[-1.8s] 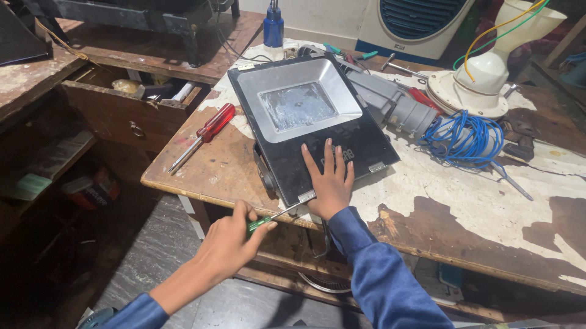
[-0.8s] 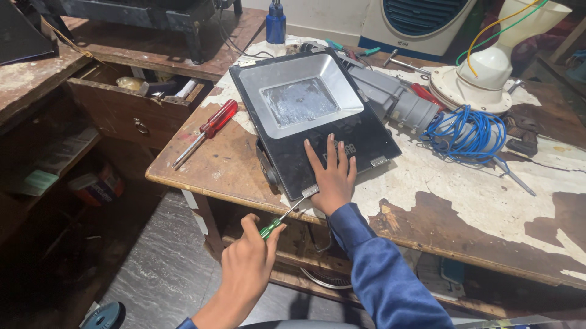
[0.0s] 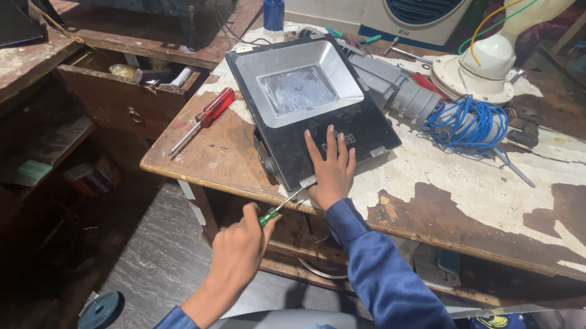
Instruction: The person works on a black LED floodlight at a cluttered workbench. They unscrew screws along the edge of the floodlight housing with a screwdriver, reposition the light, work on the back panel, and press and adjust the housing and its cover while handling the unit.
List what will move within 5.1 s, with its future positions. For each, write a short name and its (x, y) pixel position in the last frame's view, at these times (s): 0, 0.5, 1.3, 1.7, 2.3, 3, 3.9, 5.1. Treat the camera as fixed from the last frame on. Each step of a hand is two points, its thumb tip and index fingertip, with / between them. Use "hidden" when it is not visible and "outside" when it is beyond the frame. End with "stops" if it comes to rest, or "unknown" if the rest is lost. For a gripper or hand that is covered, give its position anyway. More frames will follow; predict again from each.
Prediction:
green-handled screwdriver: (277, 209) (283, 219) (286, 219) (296, 226) (270, 231) (287, 245) (360, 178) (346, 183)
small metal clip: (309, 181) (309, 181) (311, 182) (317, 186) (319, 190) (343, 177) hidden hidden
left hand: (274, 222)/(254, 212) (285, 231)/(266, 229) (285, 231)/(268, 224) (295, 237)/(279, 229) (270, 242)/(255, 234) (285, 258)/(272, 245) (355, 195)/(348, 170) (343, 198)/(340, 183)
right hand: (320, 184)/(305, 133) (319, 186)/(306, 134) (301, 193)/(308, 182) (313, 190)/(314, 189) (313, 192)/(319, 189) (346, 179)/(351, 176) (381, 173)/(376, 163) (373, 156)/(381, 154)

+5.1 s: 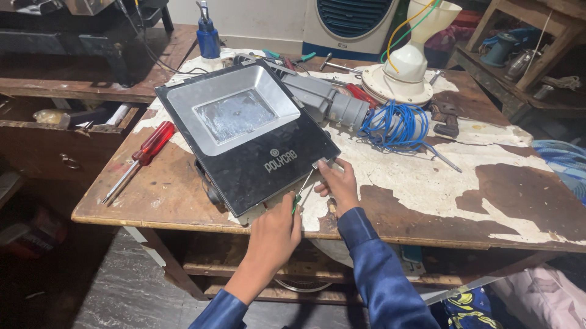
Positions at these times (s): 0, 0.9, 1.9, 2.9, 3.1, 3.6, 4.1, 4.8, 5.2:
green-handled screwdriver: (299, 195) (299, 193) (295, 193) (302, 192) (300, 195) (301, 195) (300, 194) (309, 193) (308, 186)
left hand: (298, 210)/(292, 197) (295, 222)/(294, 192) (280, 220)/(283, 197) (304, 197)/(297, 199) (304, 201)/(295, 203) (303, 201)/(296, 203) (303, 200)/(296, 205) (310, 204)/(299, 192) (298, 209)/(296, 186)
right hand: (322, 165)/(332, 161) (324, 163)/(337, 149) (325, 162)/(335, 148) (324, 163)/(336, 149) (324, 163)/(336, 150) (324, 162)/(337, 149) (326, 162)/(338, 149) (330, 161)/(343, 149) (329, 161)/(343, 149)

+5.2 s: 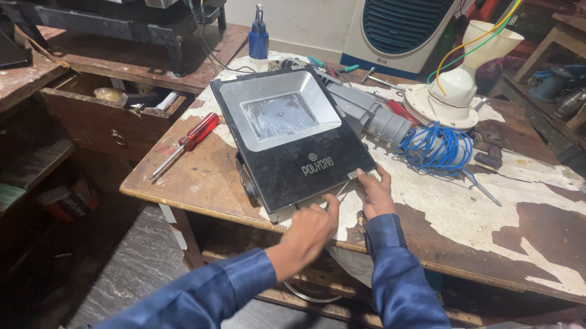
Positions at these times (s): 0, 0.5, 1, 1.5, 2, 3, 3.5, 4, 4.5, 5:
green-handled screwdriver: (336, 196) (333, 196) (333, 194) (338, 193) (338, 196) (333, 194) (338, 190) (342, 186) hidden hidden
left hand: (324, 217)/(325, 194) (338, 197)/(325, 205) (307, 209)/(305, 200) (329, 195)/(318, 189) (337, 202)/(326, 207) (340, 201)/(321, 204) (331, 192)/(315, 195) (311, 188)/(330, 173) (306, 185)/(343, 168) (291, 184)/(329, 168)
right hand: (359, 175)/(375, 165) (361, 172)/(376, 163) (361, 174)/(376, 165) (363, 174)/(378, 165) (382, 171)/(378, 162) (376, 175)/(377, 164) (377, 177)/(378, 166) (372, 175)/(377, 170) stops

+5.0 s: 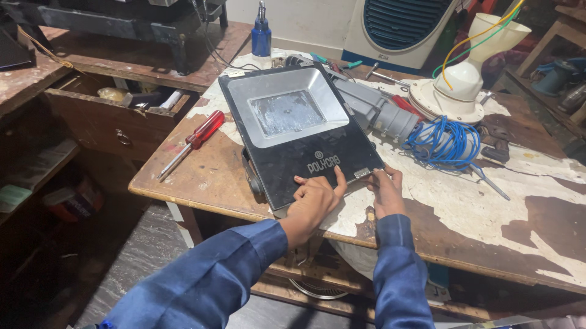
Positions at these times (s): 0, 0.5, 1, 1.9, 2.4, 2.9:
green-handled screwdriver: hidden hidden (342, 199) (302, 196) (293, 200) (309, 161)
left hand: (298, 181)/(336, 164) (283, 179)/(318, 175) (317, 217)/(324, 202) (302, 194)/(311, 174) (290, 198)/(287, 185) (314, 177)/(303, 169)
right hand: (376, 172)/(382, 167) (368, 168)/(369, 170) (365, 172)/(380, 174) (370, 185)/(378, 188) (361, 195)/(371, 201) (357, 195)/(362, 175)

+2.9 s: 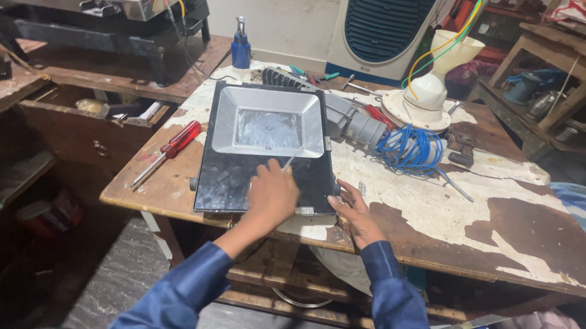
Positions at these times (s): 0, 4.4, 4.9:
green-handled screwdriver: (285, 168) (335, 168) (334, 168)
left hand: (289, 184)/(279, 176) (347, 190)/(339, 164) (344, 193)/(340, 169)
right hand: (332, 201)/(338, 181) (341, 214)/(347, 192) (340, 210)/(343, 186)

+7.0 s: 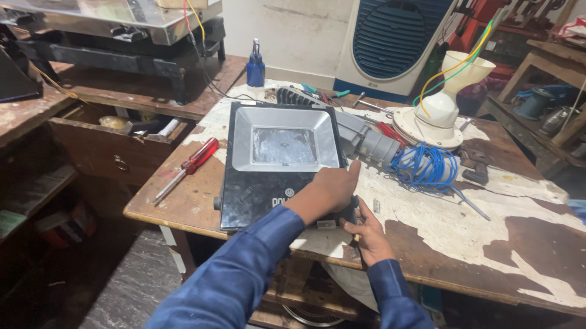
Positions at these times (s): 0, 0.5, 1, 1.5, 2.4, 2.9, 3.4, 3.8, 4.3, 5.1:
green-handled screwdriver: hidden hidden hidden (215, 133) (223, 170) (223, 176) (223, 158) (224, 165) (226, 183) (209, 139)
black LED floodlight: (286, 164) (286, 164) (286, 164) (285, 165) (291, 180) (295, 185) (292, 183) (290, 170) (288, 174) (295, 172)
left hand: (345, 196)/(351, 170) (343, 177)/(343, 170) (340, 170)/(336, 163) (220, 141)/(217, 134) (224, 178)/(222, 172) (225, 183)/(221, 177) (222, 165)/(214, 159) (226, 170)/(222, 167) (233, 189)/(224, 185) (210, 152)/(195, 134)
right hand: (346, 229)/(353, 198) (343, 228)/(352, 198) (342, 226)/(352, 199) (343, 207)/(351, 193) (363, 238)/(368, 221) (377, 247)/(380, 234) (363, 236)/(368, 212) (357, 201)/(354, 184) (359, 189)/(355, 174) (323, 197)/(321, 173)

